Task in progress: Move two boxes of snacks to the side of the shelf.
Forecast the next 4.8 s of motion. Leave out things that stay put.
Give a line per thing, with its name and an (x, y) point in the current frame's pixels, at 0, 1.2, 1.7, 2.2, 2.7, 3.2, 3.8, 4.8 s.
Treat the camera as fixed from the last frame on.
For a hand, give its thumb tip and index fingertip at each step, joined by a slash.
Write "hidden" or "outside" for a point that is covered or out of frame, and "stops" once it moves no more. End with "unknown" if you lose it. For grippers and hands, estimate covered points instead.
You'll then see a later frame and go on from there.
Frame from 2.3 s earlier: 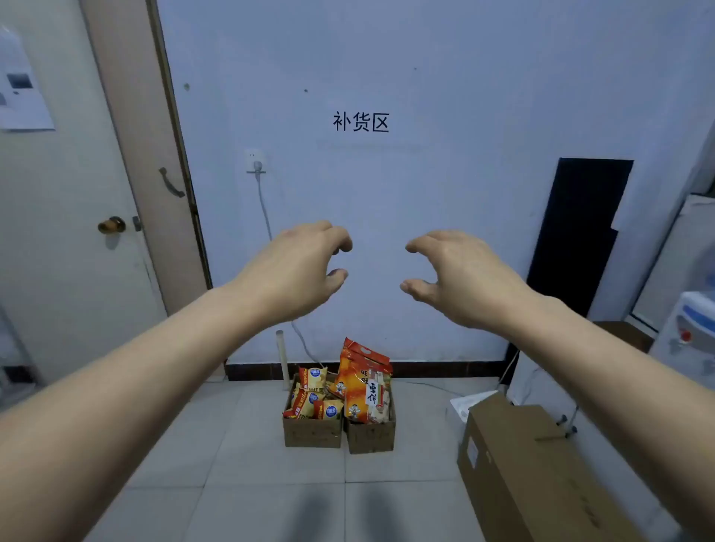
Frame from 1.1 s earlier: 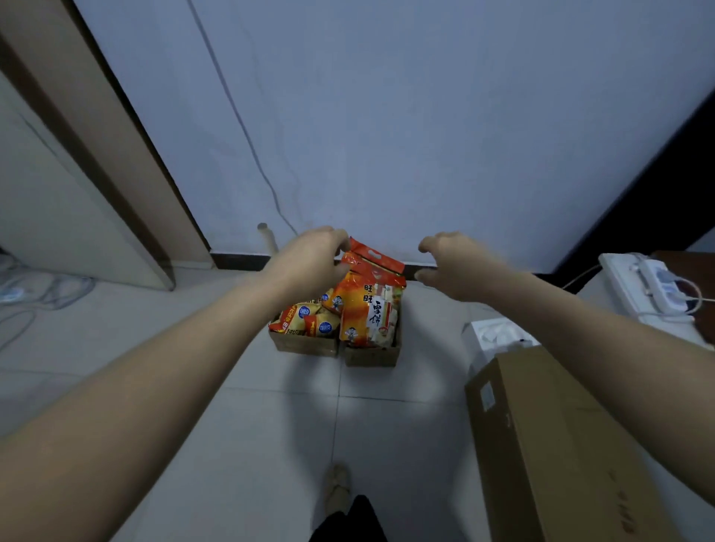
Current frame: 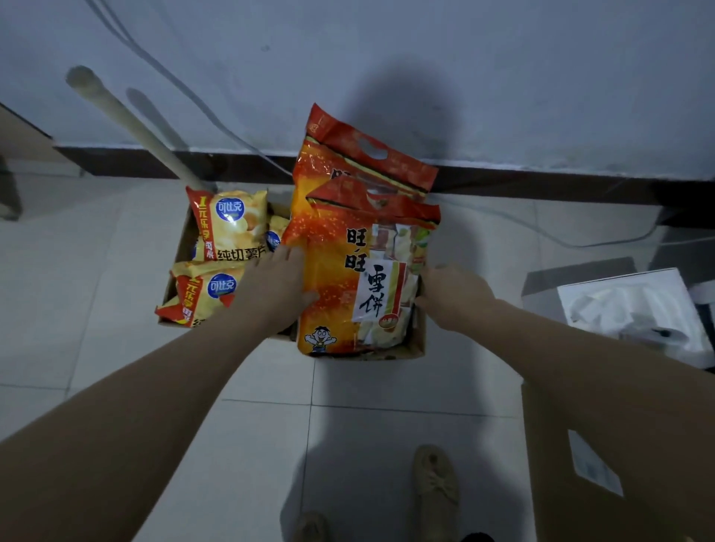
cardboard box of rice crackers: (374, 313) (392, 331) (397, 335) (398, 338) (396, 339) (396, 330) (398, 338) outside
orange Wangwang snow cake bag: (363, 272) (389, 289) (401, 294) (401, 297) (400, 297) (398, 286) (390, 269) hidden
orange Wangwang snow cake bag: (355, 173) (379, 186) (391, 192) (386, 196) (389, 200) (393, 187) (385, 157) hidden
left hand: (322, 290)/(304, 249) (375, 300)/(321, 264) (391, 293)/(332, 263) (379, 301)/(306, 283) (394, 323)/(369, 322) (384, 313)/(374, 307) (367, 293)/(353, 289) unknown
right hand: (423, 292)/(421, 286) (453, 312)/(456, 313) (455, 308)/(459, 322) (460, 309)/(461, 329) (452, 347)/(451, 332) (456, 331)/(451, 333) (472, 330)/(476, 343) unknown

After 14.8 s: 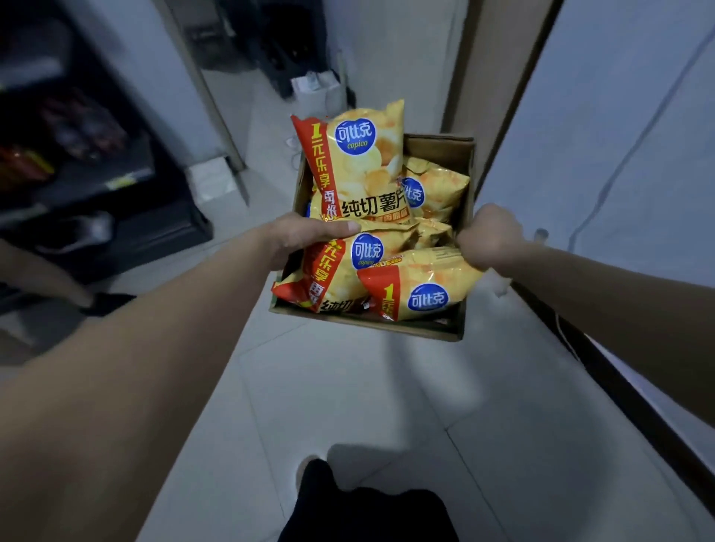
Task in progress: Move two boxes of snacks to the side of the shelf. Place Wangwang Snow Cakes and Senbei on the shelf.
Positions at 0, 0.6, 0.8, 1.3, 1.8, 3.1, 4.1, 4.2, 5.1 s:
cardboard box of yellow chip bags: (378, 232) outside outside outside outside outside outside stops
left hand: (360, 230)/(344, 232) outside unknown
right hand: (468, 234)/(472, 242) outside outside outside outside outside outside outside unknown

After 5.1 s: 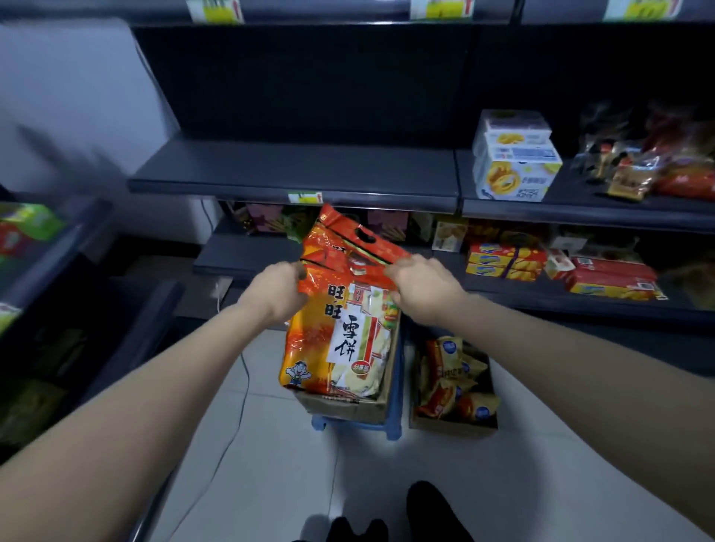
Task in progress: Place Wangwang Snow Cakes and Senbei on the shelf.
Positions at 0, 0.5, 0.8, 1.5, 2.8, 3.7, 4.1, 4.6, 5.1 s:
orange Wangwang snow cake bag: (343, 330) (342, 332) (347, 335) (356, 329) outside outside outside outside outside
left hand: (303, 293)/(303, 273) (301, 314)/(296, 294) (307, 309)/(299, 292) (315, 289)/(322, 272) outside outside outside outside outside
right hand: (392, 284)/(387, 273) (381, 299)/(382, 295) (369, 305)/(371, 298) (377, 318)/(384, 314) outside outside outside outside (257, 13)/(264, 2)

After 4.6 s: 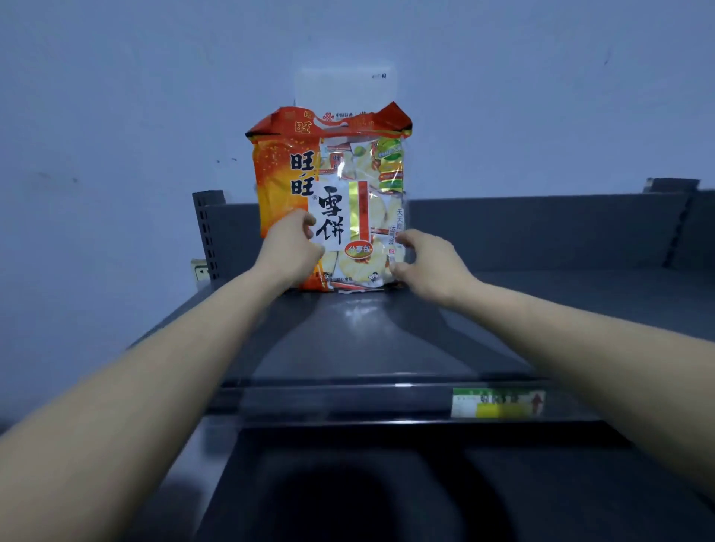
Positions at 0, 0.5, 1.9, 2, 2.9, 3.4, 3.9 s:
orange Wangwang snow cake bag: outside outside outside outside outside (358, 158) (336, 201)
left hand: (317, 245)/(315, 222) (665, 459)/(665, 438) outside outside outside/(643, 202) (296, 215)/(268, 175) (301, 265)/(267, 209)
right hand: (394, 263)/(396, 232) outside outside outside outside (419, 245)/(455, 175) (396, 265)/(411, 212)

